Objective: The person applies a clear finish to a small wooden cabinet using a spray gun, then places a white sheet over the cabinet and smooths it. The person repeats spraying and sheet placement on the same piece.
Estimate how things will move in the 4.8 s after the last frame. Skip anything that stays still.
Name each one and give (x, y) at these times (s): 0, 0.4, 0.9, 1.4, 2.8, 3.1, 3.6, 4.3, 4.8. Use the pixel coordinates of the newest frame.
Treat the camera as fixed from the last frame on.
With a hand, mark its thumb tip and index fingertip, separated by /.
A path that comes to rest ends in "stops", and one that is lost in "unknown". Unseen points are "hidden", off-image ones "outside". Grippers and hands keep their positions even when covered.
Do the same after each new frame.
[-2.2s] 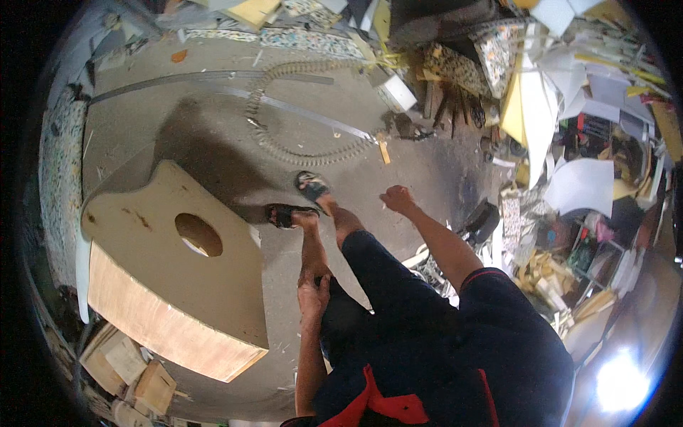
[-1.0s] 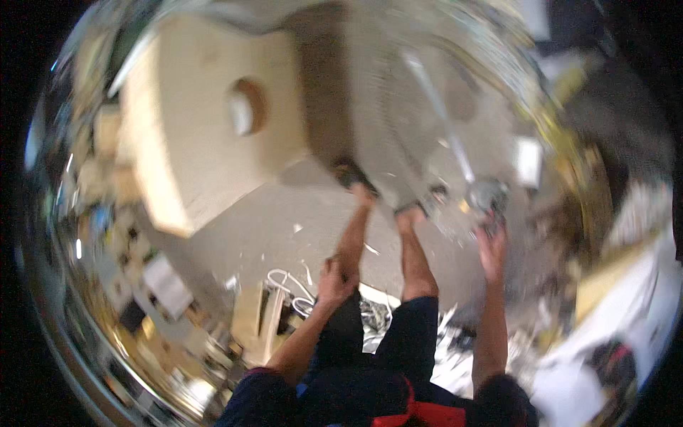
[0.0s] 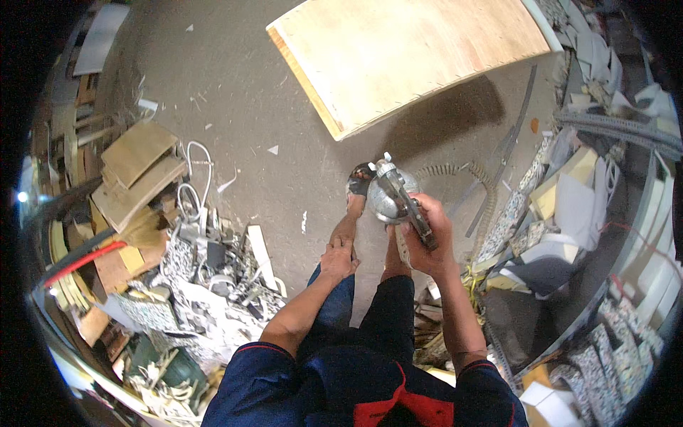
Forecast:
metal spray gun with coiled hose: (395, 195) (386, 198) (400, 221) (403, 239) (396, 191) (417, 181) (486, 142) (550, 109) (553, 104)
left hand: (357, 263)/(346, 240) (368, 269)/(352, 253) (398, 199)/(391, 161) (416, 214)/(430, 191) (349, 273)/(345, 274) (347, 280)/(344, 281) stops
right hand: (402, 225)/(410, 192) (401, 227)/(398, 185) (415, 245)/(435, 183) (419, 261)/(419, 207) (412, 226)/(407, 183) (438, 206)/(429, 177) (522, 152)/(504, 145) (580, 100)/(567, 110) (582, 95)/(566, 106)

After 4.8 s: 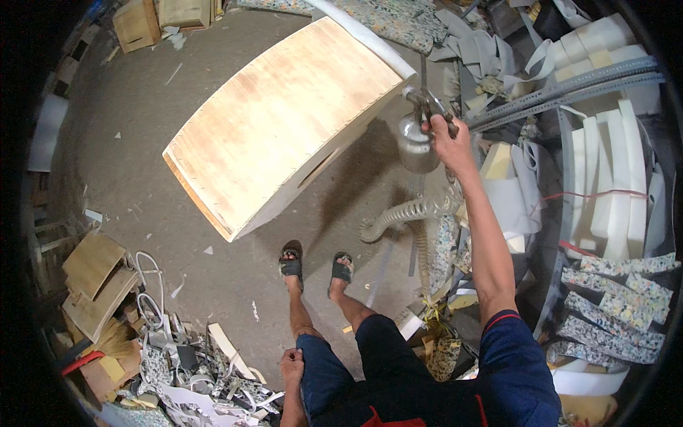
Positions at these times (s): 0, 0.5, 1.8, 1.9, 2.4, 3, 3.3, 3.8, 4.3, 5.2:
metal spray gun with coiled hose: (419, 130) (421, 159) (419, 156) (419, 158) (421, 150) (425, 95) (422, 102) (425, 74) (405, 63) (377, 149)
white foam sheet: (365, 35) (365, 35) (353, 69) (358, 51) (352, 45) (373, 12) stops
left hand: (298, 350)/(297, 352) (235, 246)/(233, 247) (321, 15)/(321, 12) (343, 0)/outside outside (241, 2)/(234, 2) (202, 240)/(203, 243) (284, 340)/(282, 340) (301, 335)/(300, 338) (319, 357)/(318, 358)
right hand: (431, 111)/(427, 128) (442, 166)/(430, 153) (434, 163)/(432, 164) (435, 167)/(432, 167) (441, 160)/(435, 161) (430, 99)/(433, 99) (433, 101)/(431, 103) (437, 53)/(434, 74) (409, 32)/(415, 63) (406, 116)/(397, 142)

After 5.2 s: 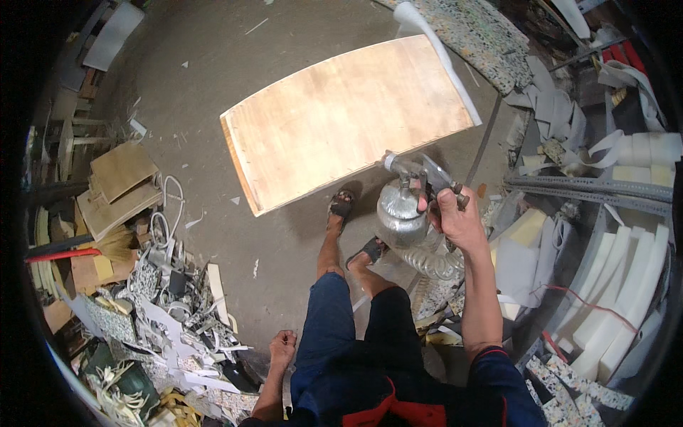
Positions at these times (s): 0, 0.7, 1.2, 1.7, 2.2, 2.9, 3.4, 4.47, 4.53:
metal spray gun with coiled hose: (406, 202) (304, 209) (274, 261) (221, 254) (174, 172) (161, 108) (206, 66) outside outside
left hand: (293, 334)/(292, 334) (230, 304)/(230, 309) (200, 251)/(200, 254) (157, 181)/(158, 188) (162, 101)/(160, 104) (204, 43)/(208, 43) (255, 8)/(273, 8) outside outside
right hand: (440, 187)/(427, 198) (320, 221)/(332, 218) (262, 282)/(289, 270) (213, 266)/(230, 264) (156, 180)/(173, 185) (146, 112)/(165, 116) (194, 66)/(200, 70) outside/(341, 8) outside/(344, 5)

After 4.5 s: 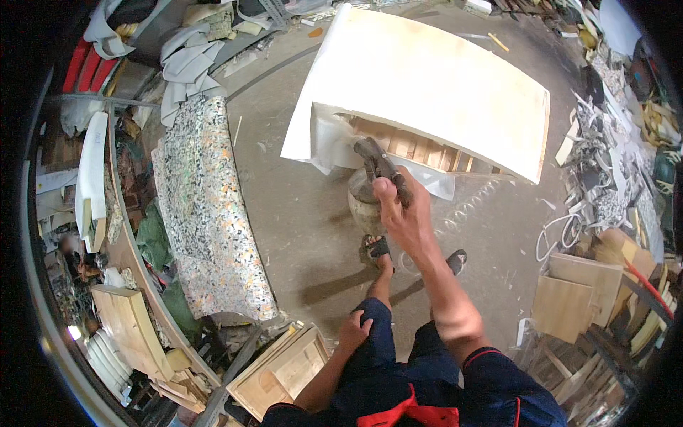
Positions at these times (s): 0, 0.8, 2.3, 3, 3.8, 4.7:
metal spray gun with coiled hose: (369, 184) (455, 198) (593, 208) (603, 156) (595, 150) (599, 196)
left hand: (370, 319)/(361, 309) (370, 314)/(362, 304) (478, 326)/(467, 318) (524, 291)/(513, 278) (544, 288)/(532, 282) (550, 286)/(538, 282)
right hand: (372, 177)/(380, 173) (450, 203)/(450, 193) (584, 209)/(564, 200) (598, 155)/(578, 154) (588, 153)/(573, 144) (592, 197)/(570, 190)

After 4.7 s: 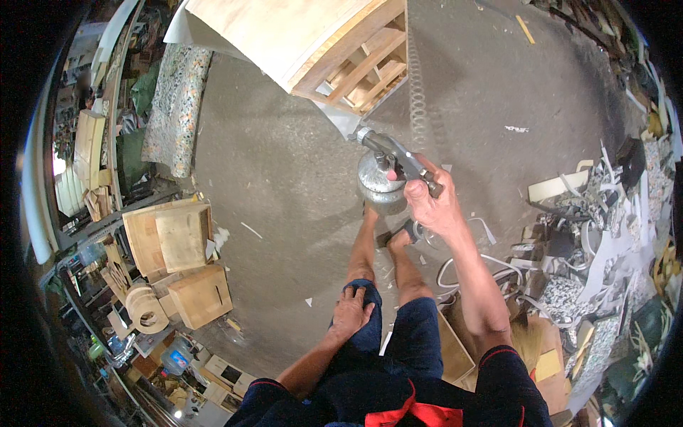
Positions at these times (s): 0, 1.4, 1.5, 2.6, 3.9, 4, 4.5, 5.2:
metal spray gun with coiled hose: (385, 171) outside outside (552, 22) (544, 14) stops
white foam sheet: (192, 32) (192, 32) (192, 32) (192, 32) (192, 32) (192, 32) (192, 32) outside
left hand: (373, 306)/(362, 289) (426, 201)/(410, 191) (430, 193)/(413, 184) (537, 53)/(517, 45) outside outside outside (540, 2)/(553, 14)
right hand: (402, 181)/(398, 162) outside outside (552, 25)/(554, 27) outside outside outside outside

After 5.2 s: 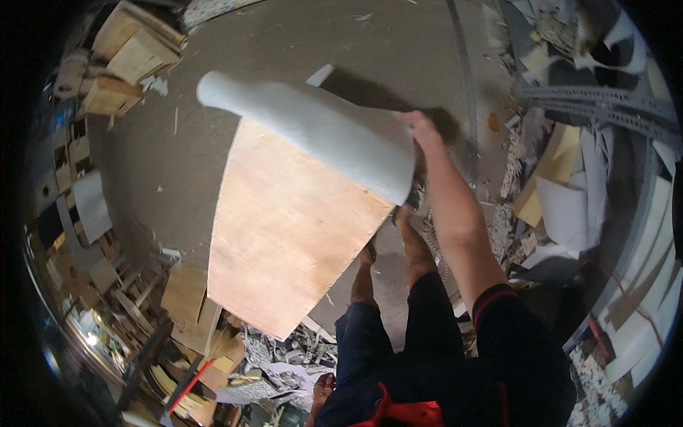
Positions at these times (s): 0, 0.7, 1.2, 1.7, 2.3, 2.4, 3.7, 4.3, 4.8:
white foam sheet: (326, 128) hidden (186, 350) (196, 373) (192, 386) (193, 386) (239, 260) (242, 251) (246, 252)
left hand: (330, 375)/(333, 375) (199, 343)/(203, 326) (135, 410)/(132, 388) (157, 385)/(158, 367) (146, 377)/(153, 379) (145, 372)/(152, 373) (191, 316)/(196, 299) (195, 313)/(200, 297) (200, 307)/(207, 295)
right hand: (402, 112)/(402, 113) outside/(629, 379) outside/(142, 401) (183, 390)/(172, 381) (236, 379)/(229, 344) (237, 387)/(232, 356) (258, 348)/(261, 346) (262, 343)/(264, 343) (266, 336)/(269, 335)

